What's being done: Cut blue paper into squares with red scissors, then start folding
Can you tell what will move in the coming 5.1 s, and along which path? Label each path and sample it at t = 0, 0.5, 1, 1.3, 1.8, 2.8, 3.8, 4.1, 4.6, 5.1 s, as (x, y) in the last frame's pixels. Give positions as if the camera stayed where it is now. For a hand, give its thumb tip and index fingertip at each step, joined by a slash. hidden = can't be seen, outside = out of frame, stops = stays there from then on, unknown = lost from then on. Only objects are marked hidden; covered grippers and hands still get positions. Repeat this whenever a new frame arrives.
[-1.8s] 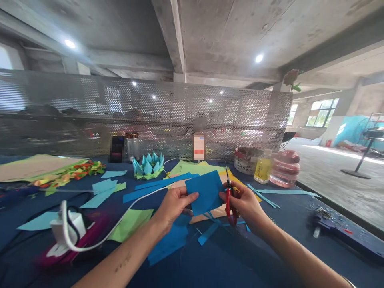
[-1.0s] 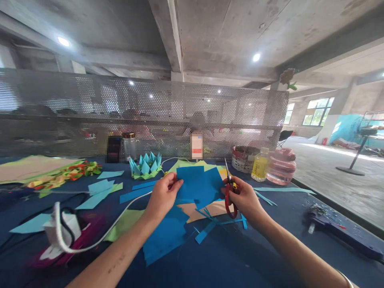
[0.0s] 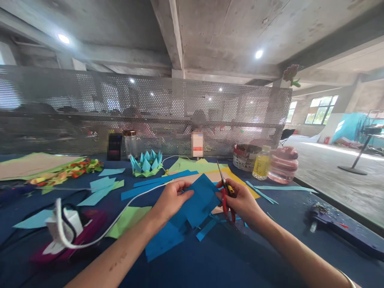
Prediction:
blue paper squares: (200, 200) (199, 192) (200, 193) (200, 193) (202, 195) (204, 187) (204, 186) (204, 186) (197, 190) (193, 183)
left hand: (198, 190)/(198, 187) (193, 183)/(193, 182) (195, 185)/(195, 183) (195, 186)/(195, 183) (196, 187)/(197, 186) (199, 183)/(204, 192) (199, 182)/(202, 195) (202, 184)/(202, 197) (204, 191)/(206, 197) (198, 183)/(196, 191)
right hand: (215, 192)/(218, 189) (214, 193)/(217, 184) (214, 189)/(217, 184) (215, 190)/(217, 184) (213, 192)/(217, 186) (216, 189)/(221, 181) (216, 189)/(221, 182) (217, 188)/(222, 182) (212, 192)/(218, 186) (218, 184)/(221, 182)

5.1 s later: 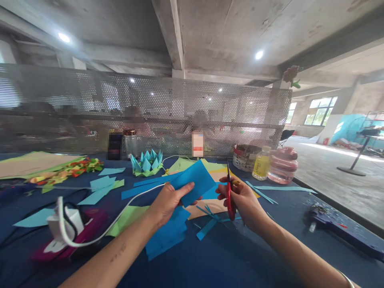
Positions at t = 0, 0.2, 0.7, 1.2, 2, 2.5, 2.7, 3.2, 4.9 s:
red-handled scissors: (230, 195) (224, 203) (223, 204) (226, 201) stops
blue paper squares: (194, 182) (191, 180) (191, 180) (187, 176) (190, 178) (190, 179) (190, 178) (190, 179) (195, 183)
left hand: (199, 183)/(196, 191) (197, 182)/(195, 188) (197, 181)/(194, 186) (192, 176)/(193, 176) (197, 179)/(197, 182) (197, 180)/(196, 186) (196, 181)/(195, 186) (197, 181)/(194, 185) (200, 184)/(200, 191)
right hand: (218, 184)/(221, 182) (218, 183)/(210, 194) (213, 190)/(217, 208) (215, 188)/(223, 208) (211, 196)/(220, 206) (212, 195)/(220, 207) (212, 195)/(222, 209) (208, 198)/(222, 208) (212, 195)/(222, 206)

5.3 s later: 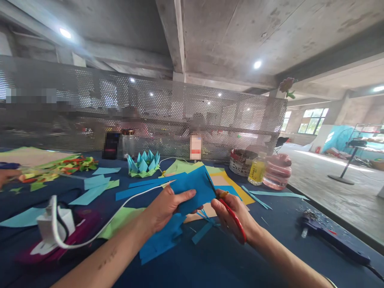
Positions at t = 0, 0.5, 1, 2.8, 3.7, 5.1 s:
red-handled scissors: (224, 205) (225, 205) (226, 205) (232, 197) (227, 206) (225, 203)
blue paper squares: (194, 189) (194, 189) (196, 194) (198, 202) (197, 223) (183, 182)
left hand: (200, 190)/(201, 191) (201, 191)/(202, 191) (202, 195)/(204, 196) (204, 204)/(207, 196) (202, 225)/(204, 216) (192, 181)/(190, 176)
right hand: (210, 198)/(222, 213) (210, 199)/(221, 211) (212, 197)/(220, 213) (219, 185)/(223, 198) (212, 210)/(216, 210) (213, 193)/(221, 212)

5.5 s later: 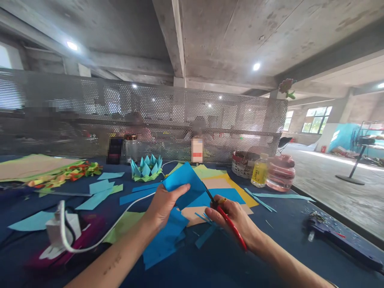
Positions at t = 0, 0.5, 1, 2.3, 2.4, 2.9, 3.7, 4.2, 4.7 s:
blue paper squares: (185, 185) (185, 186) (186, 186) (190, 191) (191, 191) (191, 191) (195, 198) (197, 201) (196, 202)
left hand: (194, 184)/(191, 183) (195, 186)/(192, 185) (195, 185)/(193, 181) (199, 191)/(200, 188) (200, 192)/(199, 188) (201, 193)/(202, 185) (205, 196)/(203, 187) (208, 203)/(209, 193) (208, 202)/(210, 194)

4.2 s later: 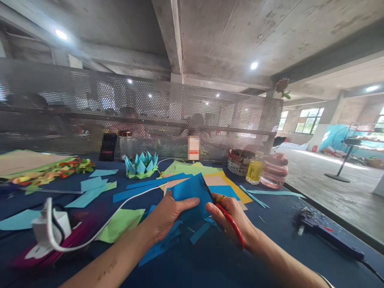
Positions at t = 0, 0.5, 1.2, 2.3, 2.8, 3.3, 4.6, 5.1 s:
red-handled scissors: (221, 210) (220, 208) (221, 208) (223, 220) (223, 208) (219, 206) (230, 188) (236, 187)
blue paper squares: (192, 198) (192, 198) (192, 204) (160, 208) (159, 212) (167, 215) stops
left hand: (203, 199)/(204, 189) (204, 198)/(205, 190) (206, 203)/(208, 193) (163, 208)/(156, 197) (161, 209)/(156, 205) (176, 193)/(176, 190) (208, 214)/(210, 217) (210, 213)/(215, 220)
right hand: (205, 204)/(216, 215) (206, 204)/(219, 216) (206, 202)/(223, 216) (209, 226)/(223, 227) (213, 215)/(219, 210) (213, 210)/(216, 198) (224, 187)/(227, 185) (230, 187)/(234, 186)

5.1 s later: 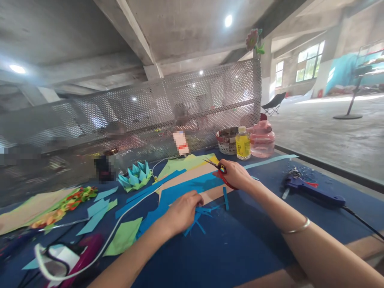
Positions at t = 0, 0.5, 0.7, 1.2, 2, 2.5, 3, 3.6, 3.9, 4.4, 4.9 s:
bunch of thin blue paper scraps: (200, 218) (204, 228) (204, 226) (202, 226) (198, 227) (196, 227) (199, 223) (203, 219) (203, 217) (204, 215) (207, 214)
left hand: (196, 204)/(204, 207) (215, 205)/(223, 208) (221, 206)/(227, 208) (224, 201)/(224, 205) (207, 211)/(205, 211) (199, 217)/(202, 219) (191, 239)/(194, 219) (194, 223)/(197, 223) (197, 227)/(196, 215) (194, 217)/(198, 214) (204, 208)/(202, 208)

